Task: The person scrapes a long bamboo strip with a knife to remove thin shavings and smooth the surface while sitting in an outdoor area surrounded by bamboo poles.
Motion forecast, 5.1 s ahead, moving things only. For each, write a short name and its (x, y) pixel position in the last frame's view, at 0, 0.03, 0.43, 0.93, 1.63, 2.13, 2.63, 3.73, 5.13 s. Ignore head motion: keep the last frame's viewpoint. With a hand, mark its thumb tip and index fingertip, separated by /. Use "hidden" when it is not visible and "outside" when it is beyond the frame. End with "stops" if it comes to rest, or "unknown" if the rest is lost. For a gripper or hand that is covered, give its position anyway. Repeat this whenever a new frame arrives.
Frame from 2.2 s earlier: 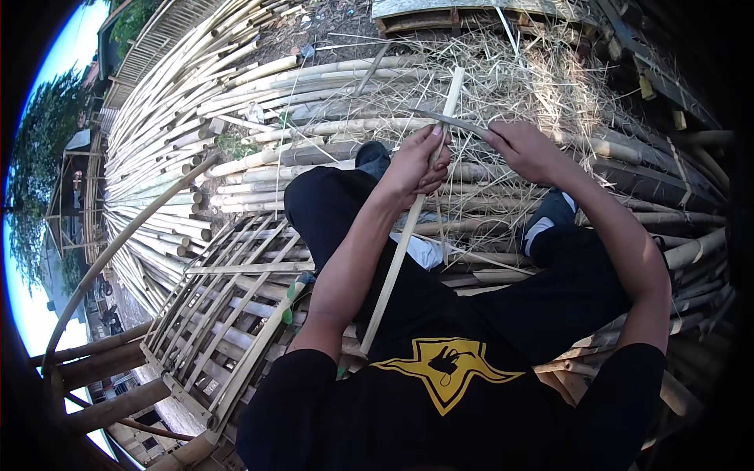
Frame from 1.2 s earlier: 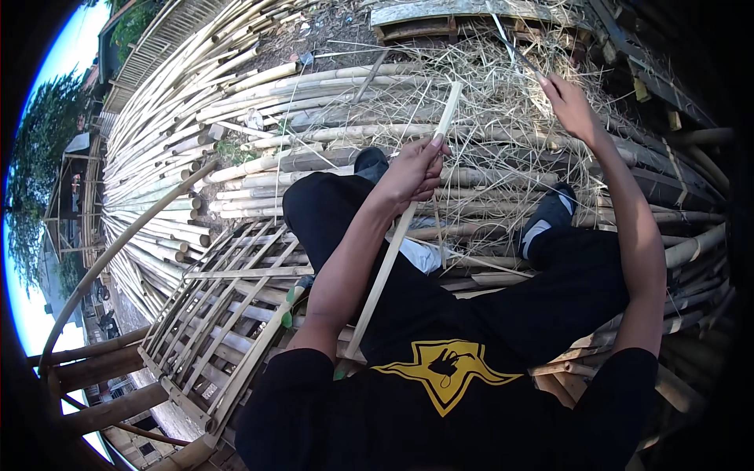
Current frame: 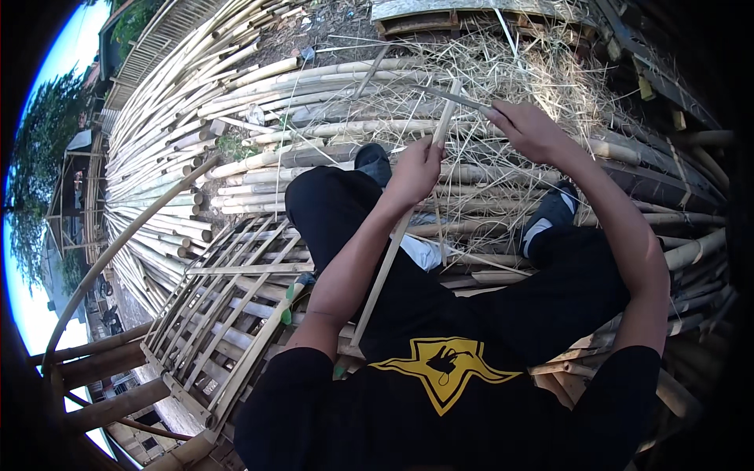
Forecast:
flat bamboo strip: (410, 206) (410, 205) (407, 215) (410, 200) (413, 196) (444, 186) (467, 148) (448, 86) (470, 139)
black-handled knife: (478, 107) (469, 118) (468, 127) (494, 86) (547, 60) (501, 71) (537, 50) (476, 89) (506, 69)
left hand: (440, 143)/(440, 158) (442, 144)/(440, 158) (442, 147)/(437, 161) (435, 132)/(436, 150) (437, 125)/(442, 145) (452, 121)/(479, 152) (471, 152)/(483, 171) (493, 138)/(495, 137) (481, 155)/(480, 165)
right hand: (497, 107)/(511, 118) (483, 123)/(498, 131) (483, 130)/(494, 130) (506, 94)/(519, 109) (546, 62)/(557, 87) (479, 80)/(496, 95) (516, 47)/(526, 65) (455, 101)/(471, 108) (511, 84)/(525, 91)

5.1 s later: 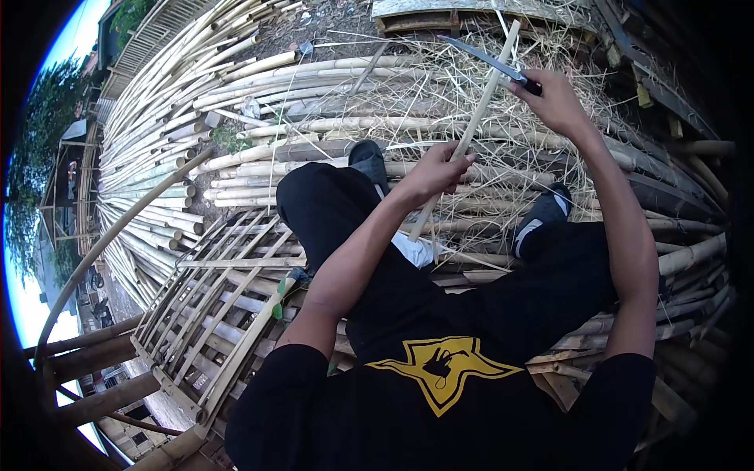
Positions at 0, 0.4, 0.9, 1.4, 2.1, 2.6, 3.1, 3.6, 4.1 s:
flat bamboo strip: (467, 138) (458, 125) (465, 130) (446, 131) (459, 127) (456, 132) (467, 139) (462, 137) (458, 142)
black-handled knife: (504, 69) (473, 123) (476, 138) (571, 71) (475, 131) (524, 74) (498, 99) (480, 134) (480, 125)
left hand: (477, 154)/(475, 164) (467, 137)/(470, 150) (466, 145)/(460, 155) (446, 152)/(445, 168) (460, 137)/(463, 143) (460, 142)/(461, 147) (473, 140)/(479, 154) (467, 142)/(467, 146) (467, 134)/(466, 142)
right hand: (509, 85)/(523, 92) (482, 137)/(501, 141) (492, 146)/(500, 146) (563, 81)/(570, 91) (488, 141)/(498, 140) (520, 72)/(525, 98) (485, 102)/(494, 123) (488, 150)/(504, 153) (496, 130)/(503, 127)

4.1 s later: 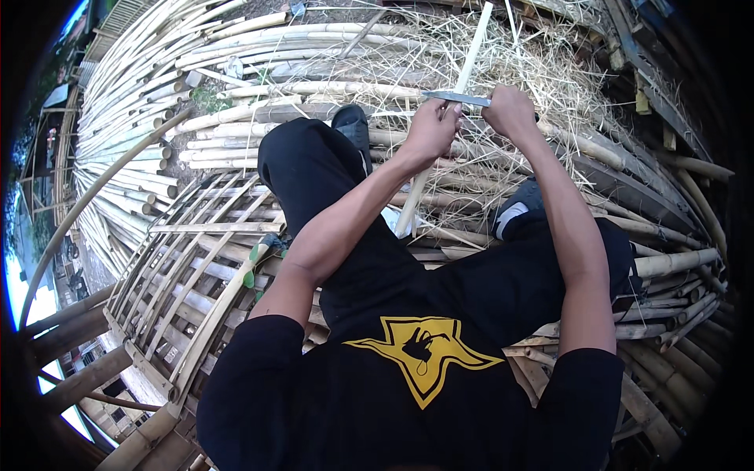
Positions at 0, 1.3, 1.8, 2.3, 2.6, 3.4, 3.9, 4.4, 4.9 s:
flat bamboo strip: (451, 114) (449, 111) (448, 111) (460, 116) (445, 113) (435, 134) (446, 118) (470, 101) (456, 98)
black-handled knife: (475, 100) (472, 97) (539, 54) (502, 54) (476, 90) (595, 72) (517, 60) (529, 37) (478, 93)
left hand: (462, 107)/(460, 115) (459, 108)/(459, 115) (456, 113)/(457, 125) (473, 103)/(479, 114) (459, 97)/(467, 111) (455, 121)/(456, 136) (465, 99)/(470, 110) (483, 113)/(477, 131) (458, 103)/(448, 115)
right hand: (491, 108)/(498, 106) (490, 104)/(499, 106) (537, 52)/(549, 81) (482, 57)/(496, 82) (482, 99)/(498, 109) (593, 79)/(602, 88) (507, 69)/(530, 89) (513, 43)/(518, 61) (491, 106)/(504, 110)

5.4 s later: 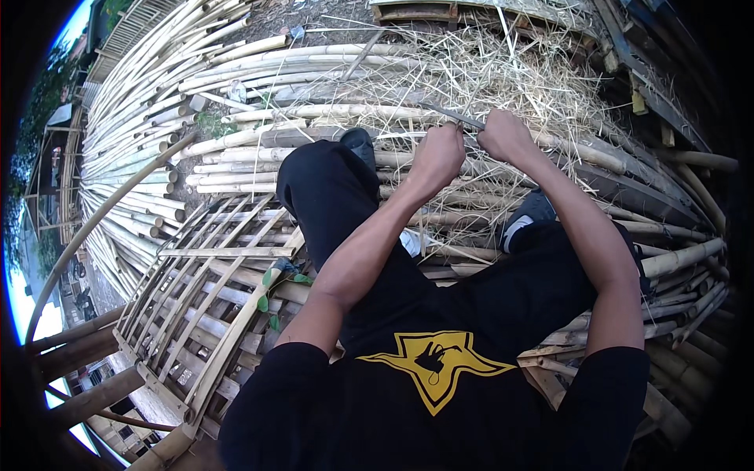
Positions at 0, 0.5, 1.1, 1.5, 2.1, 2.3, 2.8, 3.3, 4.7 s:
flat bamboo strip: (456, 127) (456, 135) (427, 191) (433, 141) (476, 110) (458, 108) (461, 117) (462, 111) (467, 113)
black-handled knife: (470, 121) (485, 114) (565, 99) (536, 70) (544, 54) (493, 90) (481, 113) (490, 101) (510, 67)
left hand: (458, 130)/(451, 143) (460, 139)/(448, 150) (416, 213)/(403, 222) (429, 168)/(428, 192) (472, 127)/(464, 137) (460, 115)/(455, 126) (463, 123)/(454, 134) (465, 117)/(456, 129) (475, 104)/(480, 109)
right hand: (487, 136)/(496, 136) (503, 123)/(508, 123) (573, 110)/(577, 114) (527, 69)/(534, 95) (526, 52)/(524, 73) (495, 101)/(514, 115) (500, 116)/(504, 118) (512, 98)/(515, 103) (512, 81)/(526, 95)

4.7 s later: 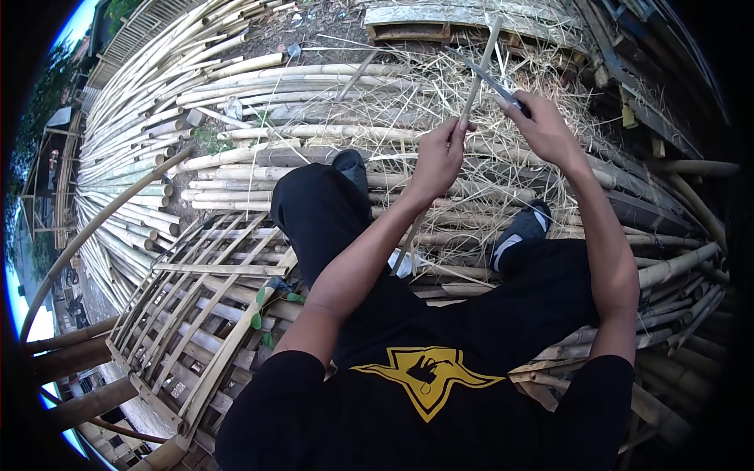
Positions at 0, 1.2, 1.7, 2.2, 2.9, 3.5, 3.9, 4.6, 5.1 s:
flat bamboo strip: (457, 135) (453, 150) (472, 143) (457, 142) (447, 146) (417, 139) (442, 144) (447, 150) (446, 161)
black-handled knife: (500, 89) (516, 94) (523, 72) (513, 84) (470, 131) (621, 88) (480, 121) (468, 139) (509, 107)
left hand: (464, 126)/(470, 132) (456, 131)/(475, 152) (470, 143)/(480, 160) (460, 146)/(448, 162) (449, 148)/(439, 165) (419, 149)/(409, 167) (443, 150)/(432, 167) (446, 153)/(434, 168) (446, 166)/(434, 178)
right hand: (501, 103)/(515, 116) (510, 90)/(527, 113) (509, 73)/(517, 95) (515, 89)/(527, 109) (478, 134)/(492, 140) (608, 90)/(610, 109) (488, 130)/(504, 136) (486, 146)/(494, 144) (524, 126)/(528, 127)

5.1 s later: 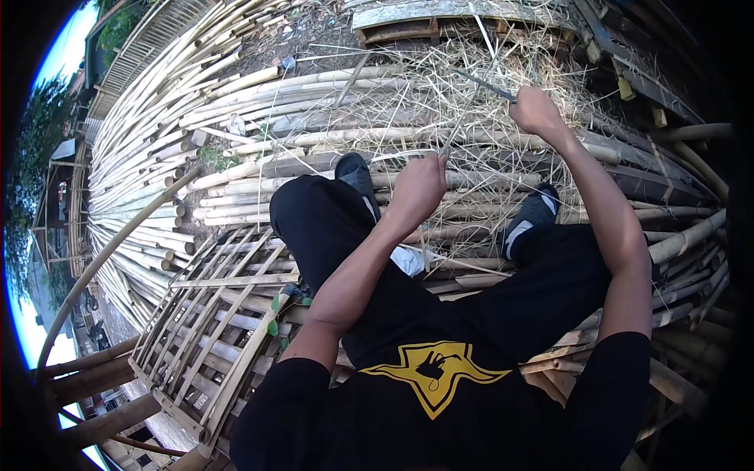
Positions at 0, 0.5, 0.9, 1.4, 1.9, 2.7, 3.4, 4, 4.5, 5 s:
flat bamboo strip: (444, 153) (443, 153) (425, 158) (461, 135) (474, 133) (437, 135) (439, 137) (443, 134) (432, 146) (468, 140)
black-handled knife: (502, 93) (492, 105) (598, 94) (529, 48) (533, 49) (459, 125) (462, 116) (495, 83) (595, 62) (526, 59)
left hand: (445, 157)/(435, 172) (445, 155)/(433, 168) (424, 175)/(416, 186) (450, 165)/(441, 192) (468, 160)/(463, 183) (441, 140)/(436, 153) (439, 143)/(431, 154) (443, 141)/(434, 153) (433, 154)/(427, 165) (478, 160)/(460, 181)
right hand: (519, 109)/(524, 110) (511, 111)/(517, 111) (602, 103)/(607, 106) (511, 47)/(517, 65) (512, 46)/(517, 63) (475, 122)/(487, 124) (475, 114)/(490, 121) (509, 87)/(521, 100) (588, 66)/(586, 86) (505, 59)/(519, 78)

